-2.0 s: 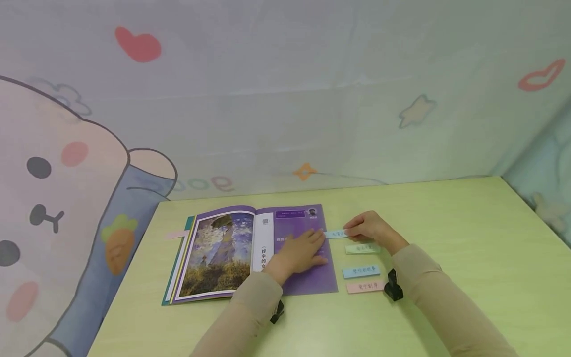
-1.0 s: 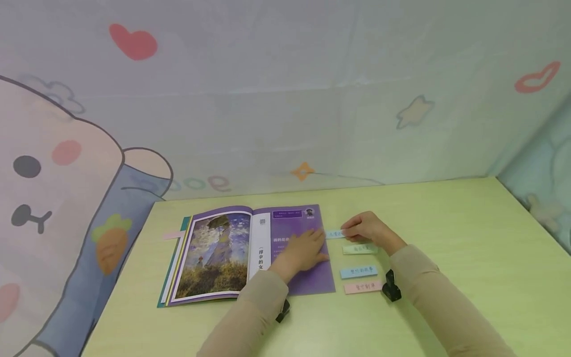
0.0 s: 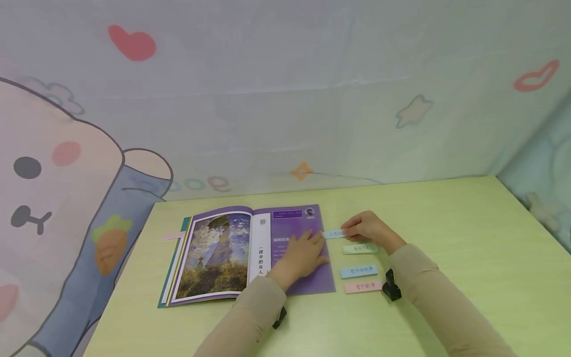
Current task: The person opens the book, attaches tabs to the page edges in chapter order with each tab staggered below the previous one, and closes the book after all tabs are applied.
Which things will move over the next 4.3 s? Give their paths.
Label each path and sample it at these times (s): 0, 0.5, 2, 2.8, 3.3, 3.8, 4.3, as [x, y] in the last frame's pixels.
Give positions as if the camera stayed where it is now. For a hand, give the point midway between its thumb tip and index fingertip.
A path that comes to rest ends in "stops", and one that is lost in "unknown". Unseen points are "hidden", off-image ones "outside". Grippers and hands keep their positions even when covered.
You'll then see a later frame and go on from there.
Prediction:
left hand: [323, 243] [320, 243] [302, 259] [298, 276] stops
right hand: [336, 227] [336, 227] [339, 230] [329, 249] stops

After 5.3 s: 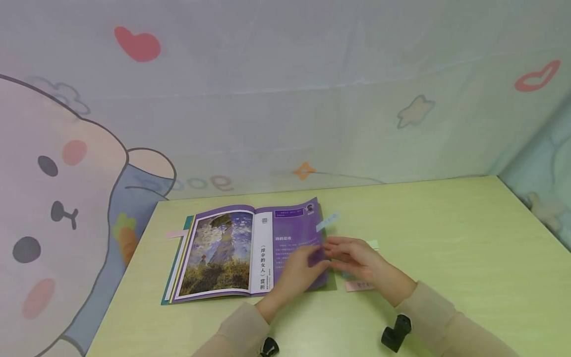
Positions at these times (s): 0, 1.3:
light blue index tab: [327, 222] [269, 212]
left hand: [321, 248] [277, 247]
right hand: [325, 240] [288, 247]

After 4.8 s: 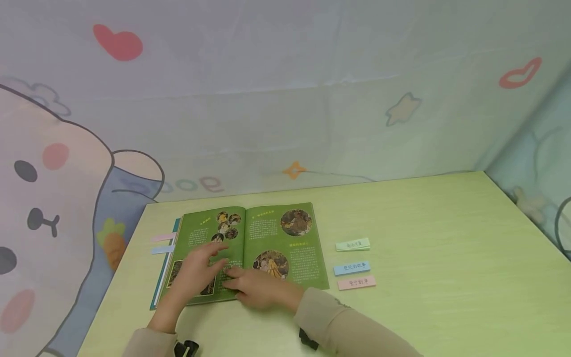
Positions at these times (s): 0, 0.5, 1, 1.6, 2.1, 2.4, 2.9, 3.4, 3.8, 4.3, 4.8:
left hand: [230, 248] [250, 240] [265, 244] [288, 261] [292, 267] [292, 271] [292, 273] [290, 272] [290, 273] [292, 267] [289, 244]
right hand: [231, 281] [242, 269] [275, 242] [311, 227] [316, 227] [315, 227] [315, 227] [316, 224] [318, 223] [314, 223] [306, 221]

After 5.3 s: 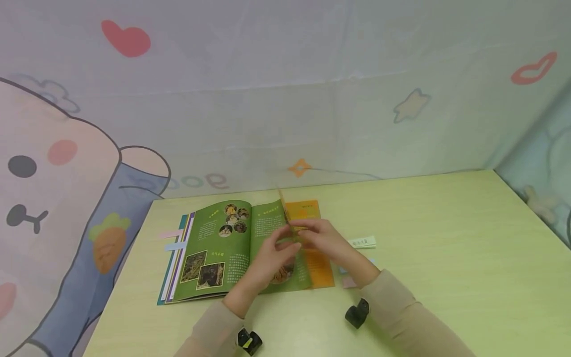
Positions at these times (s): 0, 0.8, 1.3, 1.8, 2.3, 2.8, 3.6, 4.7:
left hand: [294, 230] [267, 233] [234, 235] [203, 242] [184, 249] [183, 252] [253, 237] [257, 244]
right hand: [292, 225] [277, 236] [267, 240] [258, 248] [244, 262] [240, 270] [238, 274] [290, 255]

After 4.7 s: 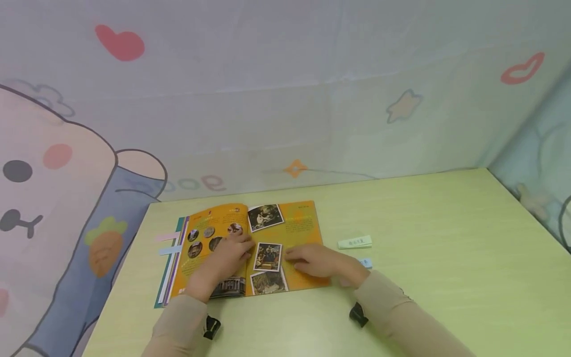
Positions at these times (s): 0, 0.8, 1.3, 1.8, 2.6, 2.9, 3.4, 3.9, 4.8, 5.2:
left hand: [254, 245] [283, 260] [298, 269] [301, 271] [298, 269] [297, 267] [294, 265] [299, 269] [286, 233] [267, 232]
right hand: [287, 255] [311, 239] [317, 226] [315, 227] [316, 227] [316, 225] [318, 224] [319, 224] [285, 233] [270, 248]

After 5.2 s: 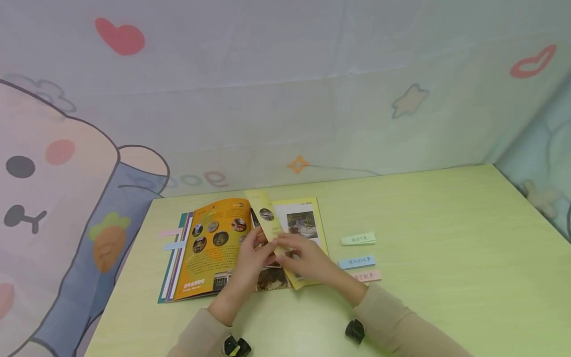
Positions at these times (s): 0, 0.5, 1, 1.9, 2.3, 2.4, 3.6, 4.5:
left hand: [271, 228] [234, 233] [199, 238] [187, 244] [227, 231] [237, 230] [248, 230] [250, 221]
right hand: [274, 244] [269, 250] [256, 259] [240, 270] [240, 274] [239, 274] [241, 281] [242, 281]

